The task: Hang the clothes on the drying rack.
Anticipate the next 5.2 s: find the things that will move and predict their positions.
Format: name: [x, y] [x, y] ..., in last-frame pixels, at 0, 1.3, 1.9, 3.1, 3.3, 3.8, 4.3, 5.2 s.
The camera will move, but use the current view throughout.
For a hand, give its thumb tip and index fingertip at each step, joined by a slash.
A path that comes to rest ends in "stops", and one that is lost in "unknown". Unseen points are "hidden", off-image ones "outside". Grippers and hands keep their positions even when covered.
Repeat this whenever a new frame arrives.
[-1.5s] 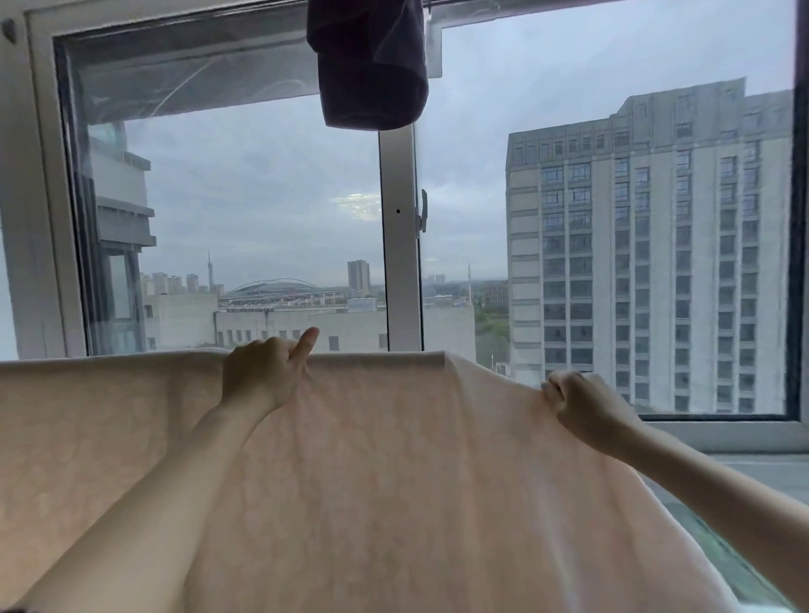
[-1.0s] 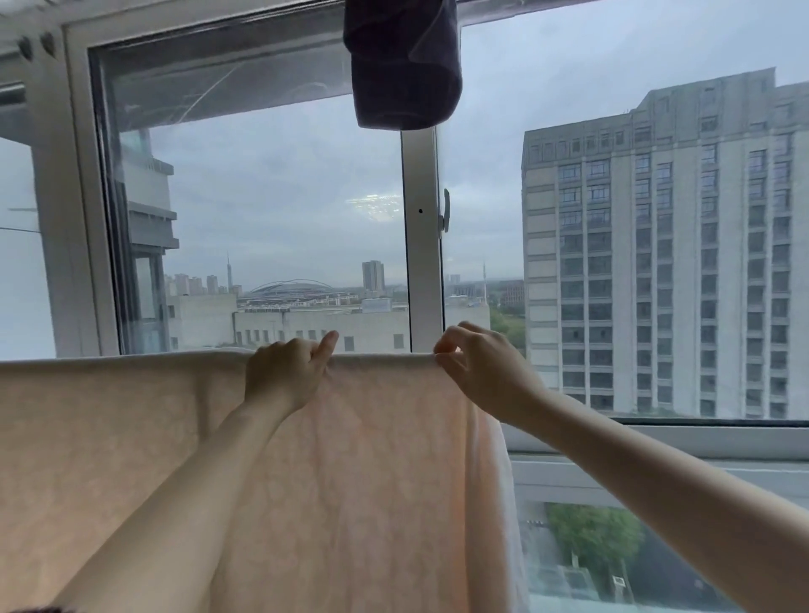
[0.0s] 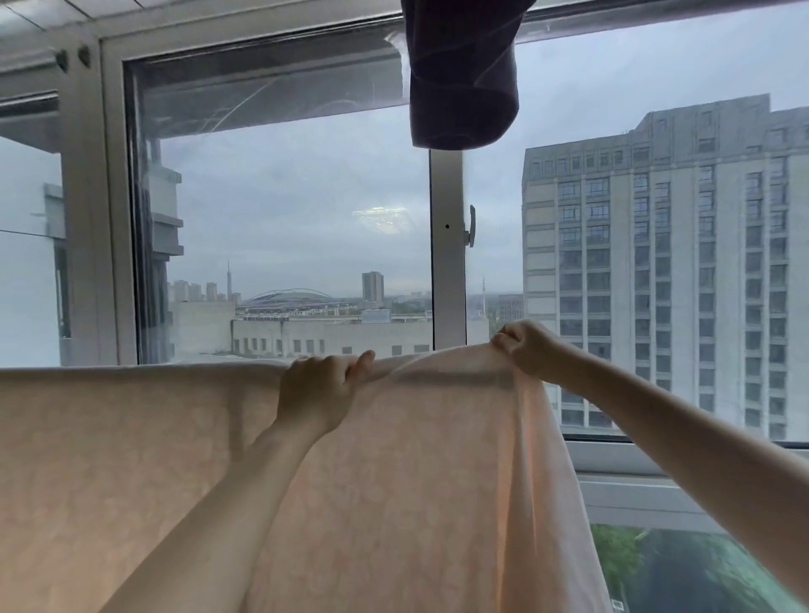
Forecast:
peach bed sheet: [316, 493] [317, 604] [365, 610] outside [291, 609] [288, 612] [284, 611] [212, 539]
left hand: [372, 350]/[349, 389] [517, 473]/[479, 451] [502, 477]/[509, 524] outside outside outside [363, 550]/[348, 536] [205, 360]/[207, 362]
right hand: [495, 336]/[491, 358] [512, 438]/[501, 431] [537, 428]/[526, 437] [517, 560]/[485, 554] [512, 570]/[512, 588] outside [436, 503]/[422, 499] [345, 363]/[330, 361]

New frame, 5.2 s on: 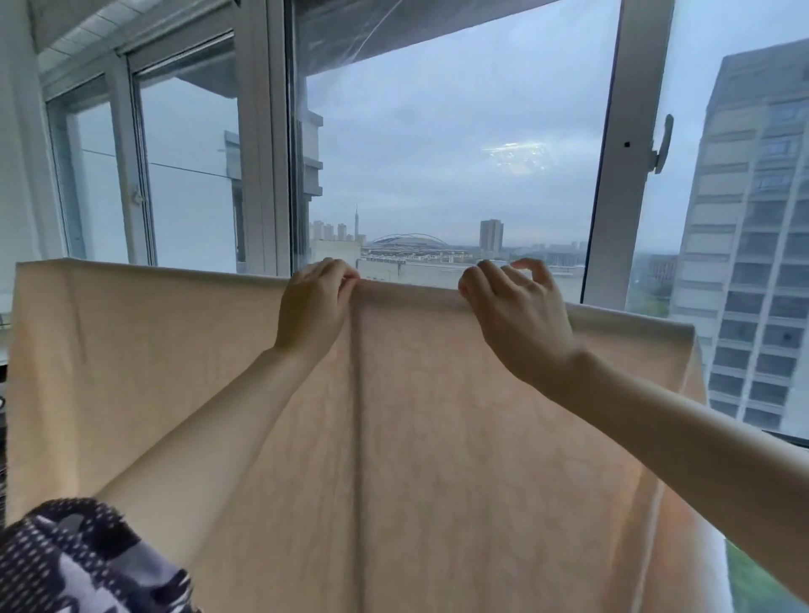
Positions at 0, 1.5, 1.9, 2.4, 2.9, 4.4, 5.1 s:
peach bed sheet: [354, 442] [262, 376] [251, 365] [190, 348] [159, 351] [116, 333] [75, 322]
left hand: [352, 278]/[353, 280] [249, 266]/[247, 289] [214, 270]/[236, 268] [171, 270]/[183, 269] [149, 271]/[162, 274] [67, 264]/[81, 260] [39, 262]/[46, 259]
right hand: [492, 296]/[477, 292] [310, 272]/[310, 283] [290, 270]/[297, 281] [222, 269]/[231, 272] [215, 282]/[221, 282] [108, 265]/[100, 260] [83, 274]/[73, 269]

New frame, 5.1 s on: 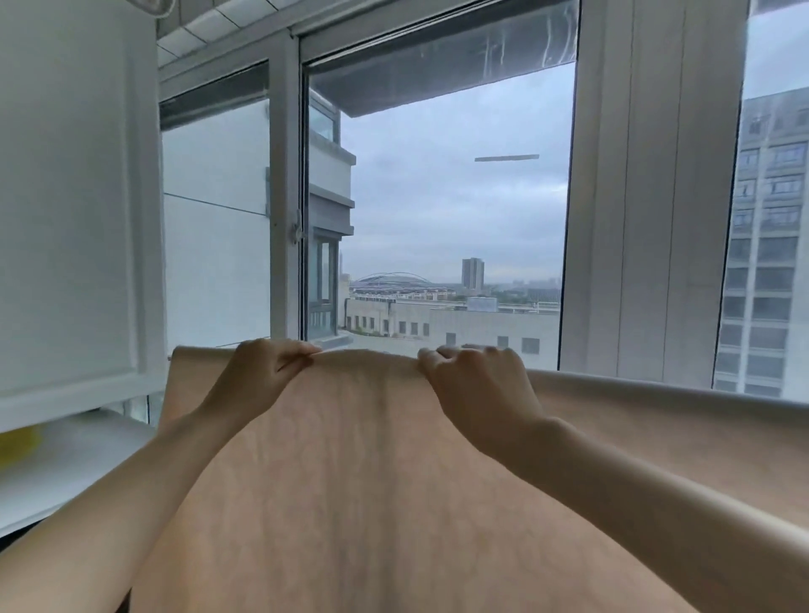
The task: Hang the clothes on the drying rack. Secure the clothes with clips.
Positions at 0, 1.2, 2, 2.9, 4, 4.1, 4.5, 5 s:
peach bed sheet: [430, 506] [224, 484] [153, 389] outside outside stops
left hand: [310, 358]/[324, 350] [234, 360]/[241, 352] [186, 363]/[196, 371] [141, 422]/[136, 421] outside outside outside outside
right hand: [458, 391]/[440, 381] [344, 373]/[353, 340] [244, 334]/[241, 342] [212, 376]/[206, 365] outside outside outside outside

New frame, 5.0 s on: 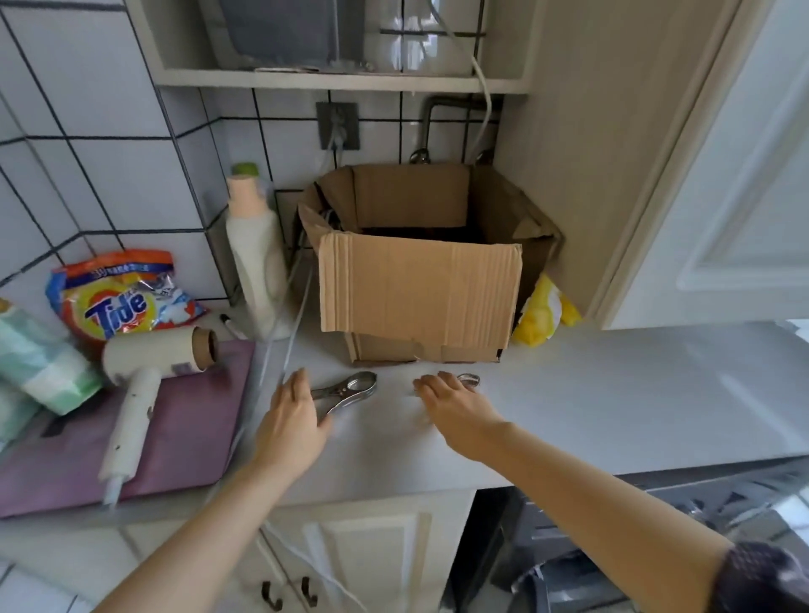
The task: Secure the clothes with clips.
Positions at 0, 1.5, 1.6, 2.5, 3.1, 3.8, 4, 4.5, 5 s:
large metal clip: [344, 389] [460, 433] [489, 451] hidden hidden hidden hidden hidden hidden
large metal clip: [464, 380] [531, 486] [566, 516] hidden hidden hidden hidden hidden hidden
left hand: [331, 415]/[299, 374] [470, 480]/[455, 401] [504, 508]/[491, 426] unknown
right hand: [447, 417]/[420, 376] [517, 511]/[534, 435] [555, 544]/[576, 471] unknown

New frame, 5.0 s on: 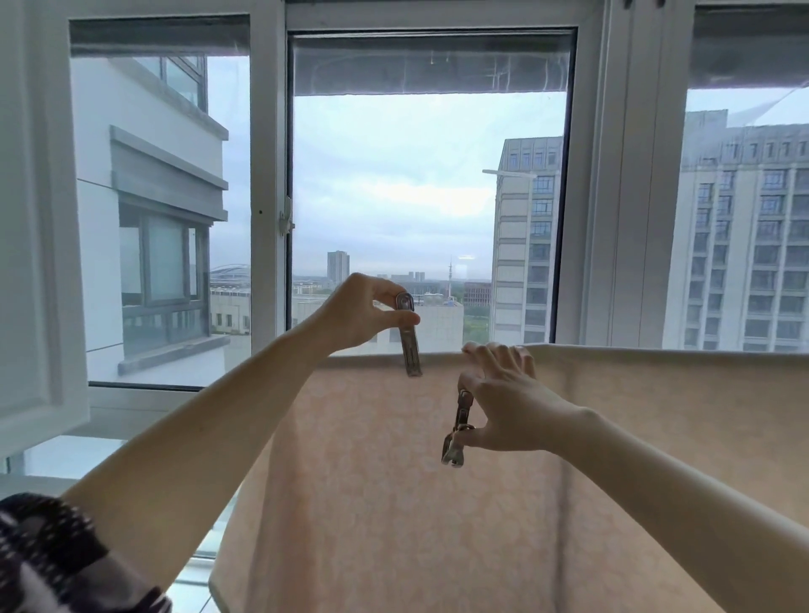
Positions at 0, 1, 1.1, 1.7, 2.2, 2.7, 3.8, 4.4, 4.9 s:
large metal clip: [459, 428] [586, 434] [630, 444] outside outside outside outside outside outside
left hand: [418, 320]/[411, 304] [542, 363]/[555, 339] [560, 365]/[581, 343] [762, 377]/[781, 342] outside outside outside outside outside
right hand: [451, 438]/[468, 399] [577, 450]/[577, 389] [619, 459]/[616, 395] outside outside outside outside outside outside

